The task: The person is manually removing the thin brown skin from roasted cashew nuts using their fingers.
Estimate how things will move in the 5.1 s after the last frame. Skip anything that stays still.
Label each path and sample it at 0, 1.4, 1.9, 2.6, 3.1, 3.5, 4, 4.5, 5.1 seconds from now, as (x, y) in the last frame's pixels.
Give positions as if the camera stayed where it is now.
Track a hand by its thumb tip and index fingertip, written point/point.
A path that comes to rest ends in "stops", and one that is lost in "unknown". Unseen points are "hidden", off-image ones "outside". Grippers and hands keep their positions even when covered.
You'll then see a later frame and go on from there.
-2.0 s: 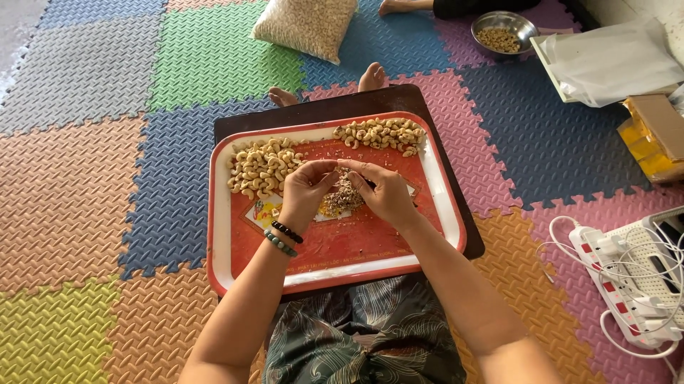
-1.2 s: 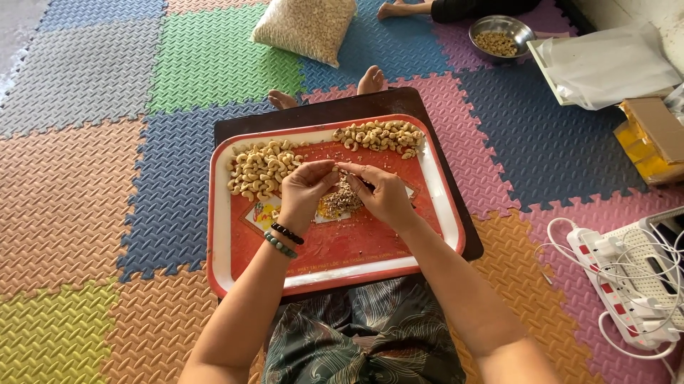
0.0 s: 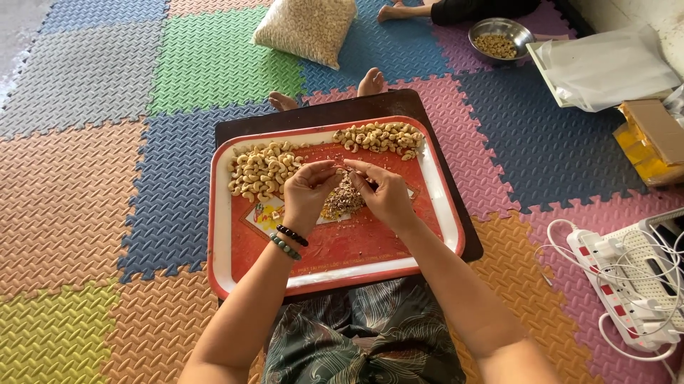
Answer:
cashew nut: hidden hidden hidden hidden hidden hidden (404, 146) (354, 174) (337, 167)
left hand: (341, 177)/(332, 161) (340, 180)/(330, 157) (338, 179)/(320, 150) (333, 171)/(329, 157) (326, 168)/(333, 166) (331, 170)/(337, 170) (287, 150)/(282, 140) (347, 184)/(346, 157) (331, 172)/(333, 157)
right hand: (350, 175)/(344, 163) (346, 179)/(341, 172) (347, 177)/(342, 166) (355, 172)/(347, 158) (349, 176)/(339, 164) (350, 176)/(341, 169) (410, 159)/(403, 135) (353, 184)/(356, 150) (351, 177)/(344, 160)

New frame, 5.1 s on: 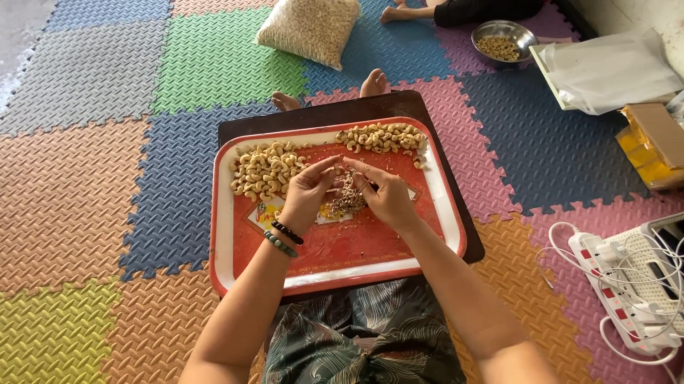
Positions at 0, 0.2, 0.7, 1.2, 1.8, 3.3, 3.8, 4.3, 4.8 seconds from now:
right hand: (352, 177)/(345, 159) (348, 179)/(340, 167) (350, 181)/(340, 172) (350, 180)/(340, 172) (349, 175)/(339, 167) (346, 178)/(339, 164) (346, 179)/(341, 164) (351, 177)/(345, 168) (346, 179)/(339, 164)

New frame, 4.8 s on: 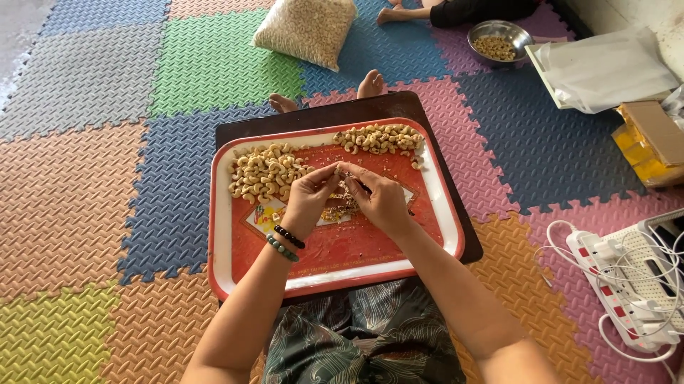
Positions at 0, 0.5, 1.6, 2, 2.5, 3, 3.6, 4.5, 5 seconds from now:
small dark-handled peeling knife: (366, 189) (368, 189) (370, 188) (372, 184) (375, 179) (376, 182) (365, 187) stops
cashew nut: (415, 165) (415, 165) (415, 165) (414, 163) (353, 173) (339, 169) stops
left hand: (335, 177)/(336, 163) (337, 177)/(338, 166) (331, 169)/(343, 171) (253, 157)/(271, 149) (340, 178)/(347, 168) (334, 173)/(337, 161) (333, 172)/(336, 164) (329, 170)/(334, 165) (335, 174)/(334, 161)
right hand: (345, 180)/(338, 164) (347, 178)/(341, 168) (349, 176)/(343, 166) (415, 168)/(419, 136) (352, 179)/(351, 150) (359, 170)/(350, 154) (343, 181)/(337, 162) stops

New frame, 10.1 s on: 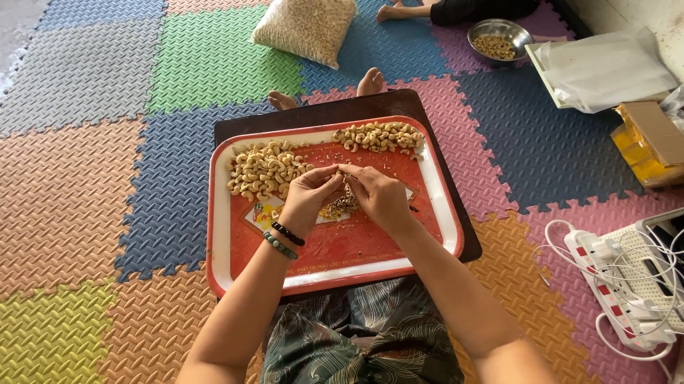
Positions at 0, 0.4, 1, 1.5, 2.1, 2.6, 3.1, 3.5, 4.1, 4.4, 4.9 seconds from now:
small dark-handled peeling knife: (368, 187) (368, 186) (368, 186) (374, 184) (413, 163) (378, 180) (371, 183) stops
cashew nut: hidden hidden hidden hidden (396, 149) (351, 164) (344, 172) stops
left hand: (338, 176)/(336, 166) (343, 179)/(334, 163) (344, 180)/(336, 168) (343, 179)/(337, 169) (319, 168)/(316, 156) (337, 176)/(338, 161) (341, 179)/(339, 163) (342, 179)/(339, 169) (332, 171)/(335, 161) (337, 177)/(336, 160) (335, 176)/(334, 160)
right hand: (347, 178)/(341, 167) (346, 177)/(340, 165) (350, 175)/(343, 168) (355, 169)/(348, 161) (396, 160)/(395, 133) (357, 167)/(350, 155) (349, 179)/(343, 165) stops

